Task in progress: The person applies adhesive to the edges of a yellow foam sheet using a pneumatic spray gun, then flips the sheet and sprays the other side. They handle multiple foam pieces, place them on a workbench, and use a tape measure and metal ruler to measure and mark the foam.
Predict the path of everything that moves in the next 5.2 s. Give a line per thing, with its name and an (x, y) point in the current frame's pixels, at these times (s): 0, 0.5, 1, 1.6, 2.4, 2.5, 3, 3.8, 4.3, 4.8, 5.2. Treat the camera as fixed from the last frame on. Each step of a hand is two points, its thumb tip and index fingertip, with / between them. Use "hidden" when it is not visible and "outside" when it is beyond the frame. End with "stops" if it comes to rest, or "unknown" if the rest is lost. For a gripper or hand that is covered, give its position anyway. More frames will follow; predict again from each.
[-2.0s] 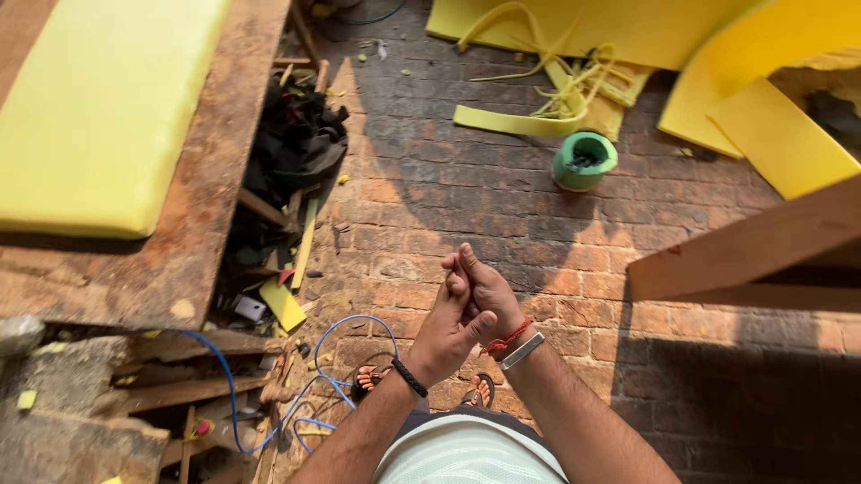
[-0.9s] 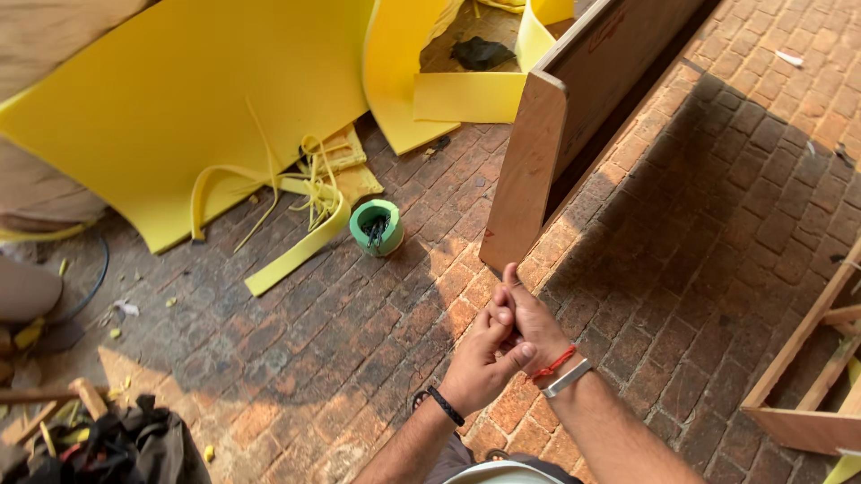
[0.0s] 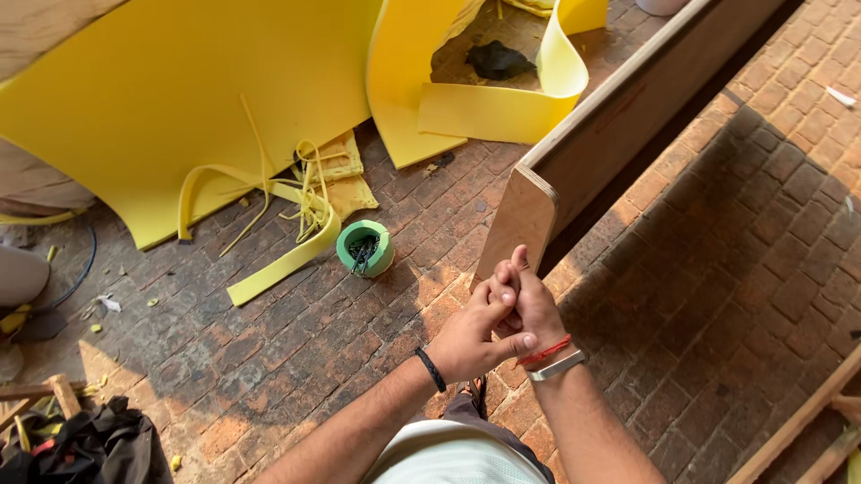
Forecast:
left hand: (530, 342)/(516, 288) (461, 293)/(465, 247) (399, 263)/(428, 240) (403, 262)/(416, 247) (458, 247)/(468, 235) (445, 241)/(456, 230) (360, 209)/(370, 207) (412, 214)/(423, 216) (529, 229)/(521, 185) (516, 261)/(521, 199) (463, 239)/(464, 195)
right hand: (528, 245)/(500, 274) (463, 221)/(446, 243) (430, 197)/(407, 211) (560, 276)/(549, 272) (579, 284)/(571, 281) (560, 272)/(552, 271) (458, 209)/(451, 211) (524, 236)/(516, 233) (612, 281)/(600, 279) (606, 274)/(593, 273) (566, 228)/(557, 227)

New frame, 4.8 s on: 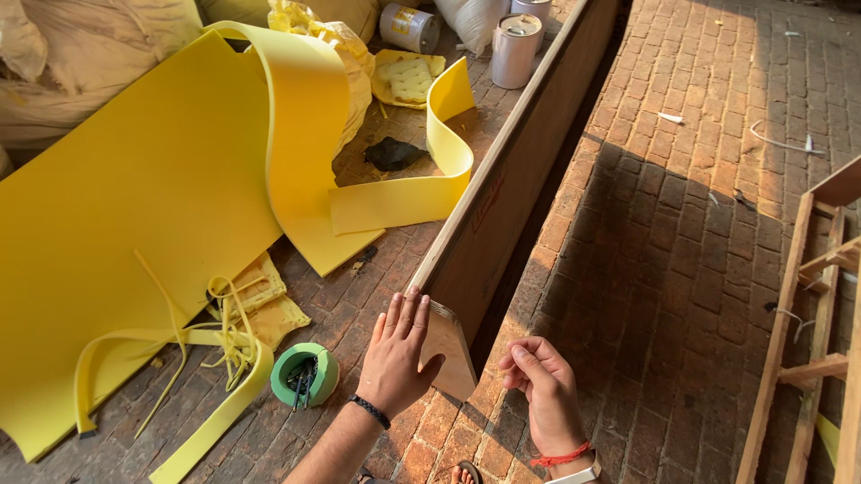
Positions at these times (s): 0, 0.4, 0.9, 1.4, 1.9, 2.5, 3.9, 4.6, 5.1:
left hand: (437, 357)/(422, 296) (378, 351)/(367, 306) (332, 311)/(340, 290) (380, 340)/(393, 320) (401, 366)/(408, 330) (410, 345)/(407, 331) (422, 328)/(420, 284) (358, 273)/(401, 277) (358, 292)/(371, 290)
right hand: (520, 348)/(509, 350) (466, 317)/(459, 318) (412, 281)/(413, 277) (428, 307)/(427, 305) (409, 308)/(410, 304) (407, 305)/(409, 302) (506, 339)/(484, 343) (498, 336)/(481, 339) (439, 309)/(427, 313)

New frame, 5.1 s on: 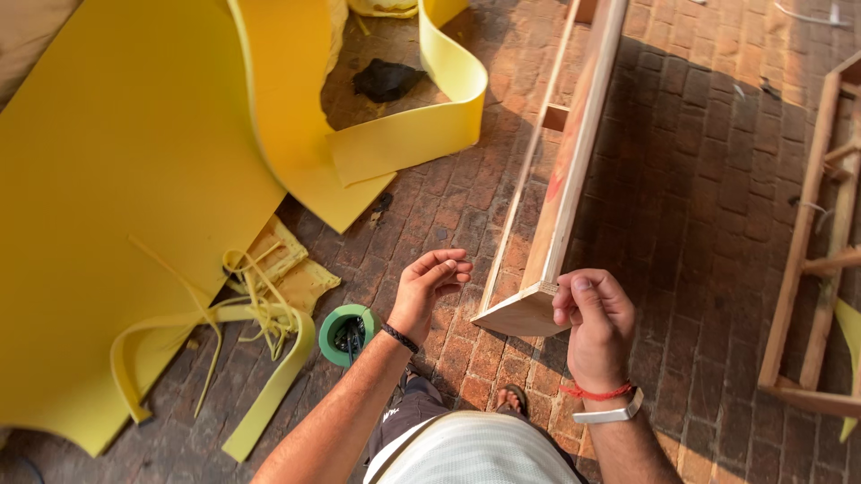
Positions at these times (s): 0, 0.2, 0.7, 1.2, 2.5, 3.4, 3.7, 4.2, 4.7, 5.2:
left hand: (451, 261)/(462, 255) (433, 277)/(443, 268) outside outside outside outside outside outside outside outside
right hand: (582, 279)/(565, 284) (557, 277)/(544, 286) (363, 445)/(359, 452) outside outside outside outside outside outside outside

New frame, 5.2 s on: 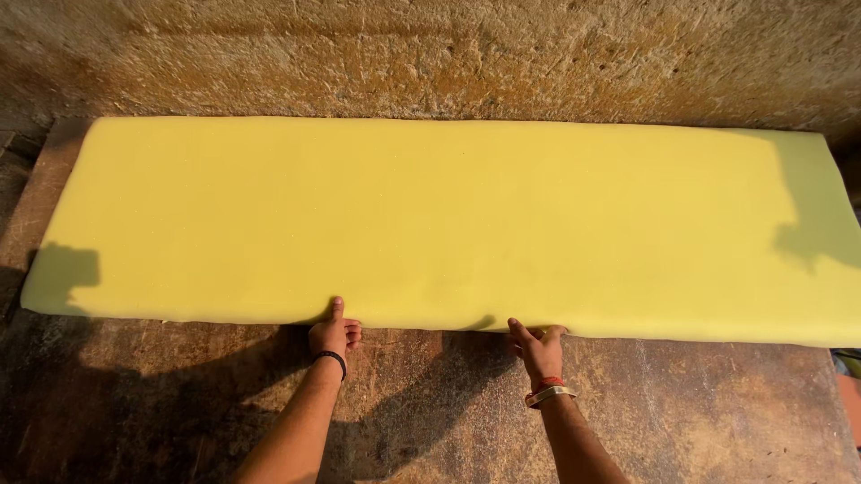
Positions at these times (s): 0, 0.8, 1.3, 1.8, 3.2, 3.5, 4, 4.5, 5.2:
yellow foam-padded board: (451, 226) outside stops
left hand: (339, 291)/(358, 322) (451, 406)/(458, 409) outside outside unknown
right hand: (516, 318)/(538, 319) outside outside outside unknown

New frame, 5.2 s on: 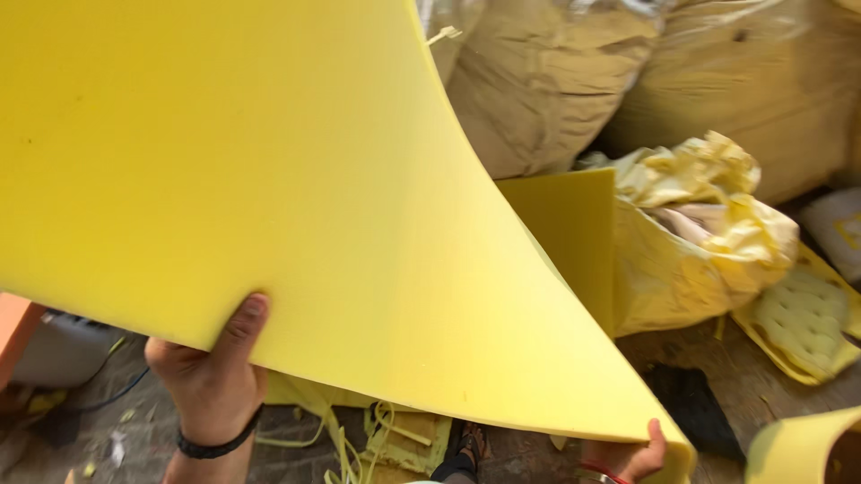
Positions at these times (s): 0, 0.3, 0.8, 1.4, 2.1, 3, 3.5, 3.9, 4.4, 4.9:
long yellow foam sheet: (296, 215) (66, 389) outside outside outside outside outside outside stops
left hand: (249, 299)/(244, 296) outside unknown
right hand: (661, 421)/(640, 392) (542, 307)/(523, 283) outside outside outside outside outside outside outside outside

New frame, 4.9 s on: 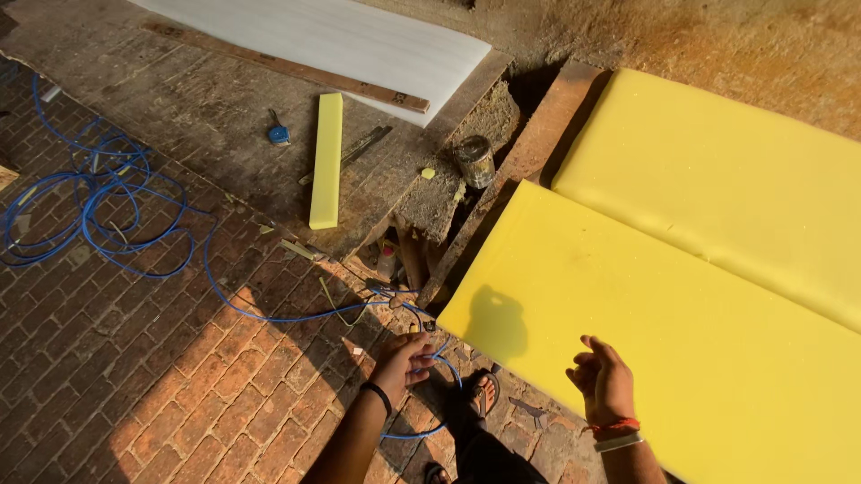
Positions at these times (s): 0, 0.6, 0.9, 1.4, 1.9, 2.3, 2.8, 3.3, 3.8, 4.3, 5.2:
flat metal hacksaw blade: hidden hidden hidden (511, 217) (509, 326) (446, 281) (368, 346) outside outside outside hidden
blue tape measure: (277, 134) (277, 134) (277, 134) (277, 134) (277, 134) (277, 134) (288, 155) outside outside hidden hidden
left hand: (423, 334)/(426, 336) (449, 255)/(449, 252) (505, 238)/(482, 227) (491, 262)/(488, 264) (411, 343)/(414, 345) (334, 193)/(332, 182) (314, 174)/(321, 159) outside outside outside unknown
right hand: (597, 343)/(583, 340) (537, 270)/(527, 271) (589, 354)/(583, 353) (515, 411)/(513, 406) (458, 322)/(453, 314) (408, 299)/(406, 294) (333, 333)/(345, 329) outside outside outside unknown

